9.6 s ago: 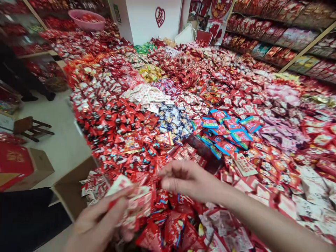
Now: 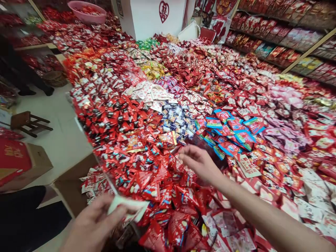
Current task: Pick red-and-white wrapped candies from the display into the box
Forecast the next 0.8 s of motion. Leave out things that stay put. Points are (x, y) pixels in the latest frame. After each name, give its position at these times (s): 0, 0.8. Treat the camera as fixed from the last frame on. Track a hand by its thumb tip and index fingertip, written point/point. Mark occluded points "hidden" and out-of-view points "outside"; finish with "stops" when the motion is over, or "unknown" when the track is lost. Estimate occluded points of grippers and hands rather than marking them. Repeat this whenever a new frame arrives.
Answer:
bunch of red-and-white wrapped candies: (128, 209) (109, 247)
left hand: (128, 205)/(128, 202) (105, 239)/(115, 201)
right hand: (177, 157)/(176, 157) outside

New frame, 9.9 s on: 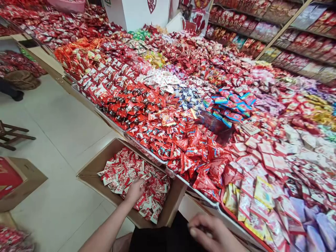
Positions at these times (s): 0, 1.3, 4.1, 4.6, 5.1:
bunch of red-and-white wrapped candies: (144, 182) (149, 220) hidden hidden (196, 151)
left hand: (148, 184)/(147, 183) (156, 198)/(148, 188) unknown
right hand: (191, 231)/(190, 236) (174, 183)/(175, 180) (193, 127)/(194, 128) (193, 128)/(193, 129) (211, 122)/(204, 126)

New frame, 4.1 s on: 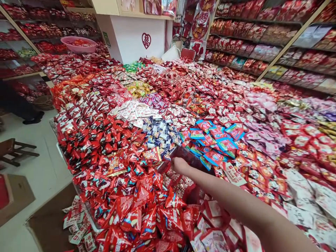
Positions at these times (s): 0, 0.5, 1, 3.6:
right hand: (169, 166)/(171, 167) (167, 169)/(169, 170) (118, 220)/(124, 211) (171, 177)/(173, 176)

